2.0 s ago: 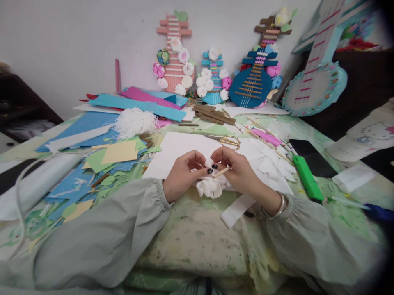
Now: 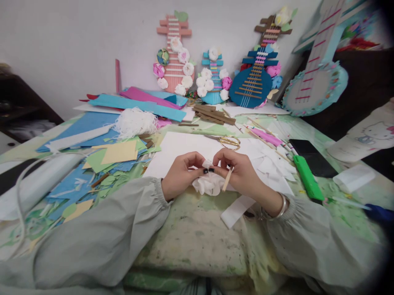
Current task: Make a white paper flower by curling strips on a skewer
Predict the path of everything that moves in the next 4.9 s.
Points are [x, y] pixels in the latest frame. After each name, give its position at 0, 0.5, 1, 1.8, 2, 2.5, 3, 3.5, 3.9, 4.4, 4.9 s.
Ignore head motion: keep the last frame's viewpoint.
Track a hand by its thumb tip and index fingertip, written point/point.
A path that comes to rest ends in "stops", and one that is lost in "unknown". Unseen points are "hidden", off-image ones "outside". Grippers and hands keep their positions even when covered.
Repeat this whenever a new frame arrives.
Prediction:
wooden skewer: [227, 179] [229, 179] [230, 175] [230, 173] [230, 172] [225, 178] [221, 177] [223, 176] [222, 179] [233, 159] [231, 159]
left hand: [213, 171]/[206, 168] [213, 171]/[207, 167] [214, 170]/[206, 168] [214, 170]/[205, 166] [215, 173]/[207, 166] [214, 172]/[206, 164] [213, 171]/[206, 167] [216, 174]/[205, 170] [213, 168]/[207, 166] [213, 170]/[211, 161] [212, 170]/[213, 161]
right hand: [212, 168]/[216, 168] [213, 165]/[217, 164] [213, 167]/[216, 165] [216, 170]/[217, 169] [216, 168]/[217, 168] [213, 173]/[218, 173] [212, 173]/[217, 175] [215, 173]/[219, 174] [216, 173]/[216, 174] [218, 162]/[223, 159] [217, 161]/[227, 168]

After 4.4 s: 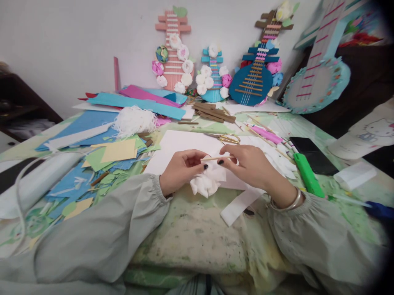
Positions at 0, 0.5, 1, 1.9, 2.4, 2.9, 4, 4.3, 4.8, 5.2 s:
white paper flower: [206, 179] [206, 179] [206, 181] [205, 180] [207, 184] [207, 183] [206, 180] [208, 181] [210, 183] [211, 186]
left hand: [212, 167]/[211, 159] [212, 168]/[213, 159] [211, 163]/[212, 159] [210, 160]/[210, 159] [212, 166]/[213, 164] [214, 166]/[214, 163] [213, 164]/[215, 165] [213, 166]/[215, 164] [214, 172]/[216, 166] [214, 172]/[216, 169]
right hand: [218, 160]/[223, 157] [217, 159]/[227, 166] [218, 160]/[212, 158] [223, 159]/[207, 155] [216, 164]/[217, 168] [216, 163]/[221, 168] [216, 160]/[222, 169] [215, 163]/[219, 168] stops

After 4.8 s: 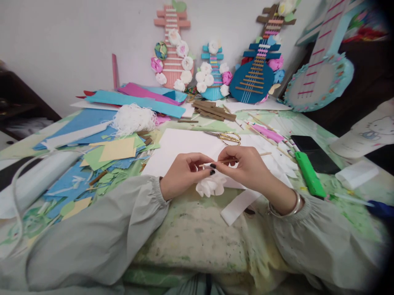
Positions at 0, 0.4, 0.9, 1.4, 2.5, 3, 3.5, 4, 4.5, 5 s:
white paper flower: [210, 182] [211, 185] [212, 182] [208, 178] [205, 162] [205, 161] [206, 159] stops
wooden skewer: [234, 160] [233, 159] [235, 157] [233, 157] [239, 154] stops
left hand: [214, 171]/[216, 165] [215, 171]/[216, 168] [212, 167]/[215, 166] [207, 166]/[212, 164] [204, 166]/[208, 165] [203, 164]/[207, 164] [200, 164]/[205, 166] [206, 164]/[208, 162] [199, 157]/[200, 159] [203, 161]/[202, 163]

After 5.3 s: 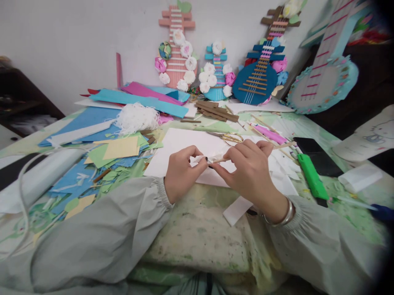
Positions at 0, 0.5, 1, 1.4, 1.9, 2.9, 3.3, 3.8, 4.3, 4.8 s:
left hand: [203, 159]/[204, 162] [209, 163]/[204, 161] [210, 164]/[216, 158] [208, 163]/[211, 162] [206, 163]/[210, 162] [202, 161]/[205, 161] stops

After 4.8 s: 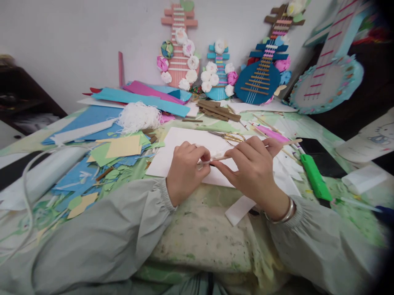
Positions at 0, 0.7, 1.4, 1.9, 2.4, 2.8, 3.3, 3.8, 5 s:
white paper flower: [213, 158] [215, 162] [215, 166] [208, 156] [208, 156] [207, 156] [207, 157] stops
wooden skewer: [248, 152] [212, 111] [231, 126] [252, 155] [250, 156] [249, 157] [248, 157] [249, 158] [271, 138]
left hand: [205, 162]/[208, 163] [210, 156]/[207, 152] [212, 162]/[207, 160] [202, 156]/[206, 158] [202, 158]/[205, 159] [201, 158]/[205, 160] stops
right hand: [216, 164]/[226, 159] [231, 145]/[230, 141] [233, 145]/[231, 140] [234, 145]/[234, 163] [228, 152]/[234, 168] [227, 153]/[232, 167] [226, 153]/[231, 168] [225, 154]/[231, 168] [258, 135]/[265, 149]

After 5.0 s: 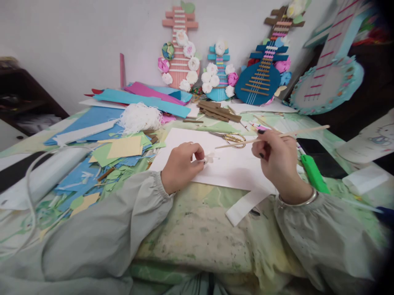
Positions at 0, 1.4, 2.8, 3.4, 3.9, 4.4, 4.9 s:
white paper flower: [206, 160] [215, 182] [215, 183] [213, 184] [213, 179] [214, 182] [204, 184]
wooden skewer: [271, 138] [239, 185] [235, 180] [233, 181] [230, 172] [230, 174] [230, 164]
left hand: [200, 161]/[202, 160] [215, 179]/[216, 165] [221, 172]/[222, 166] [220, 171]/[215, 168] [220, 166]/[209, 161] [219, 169]/[214, 163] [216, 164]/[212, 165]
right hand: [258, 135]/[265, 150] [219, 168]/[219, 169] [217, 172]/[220, 172] [216, 172]/[218, 172] [218, 167]/[220, 167] [218, 167]/[221, 170] [223, 163]/[222, 164]

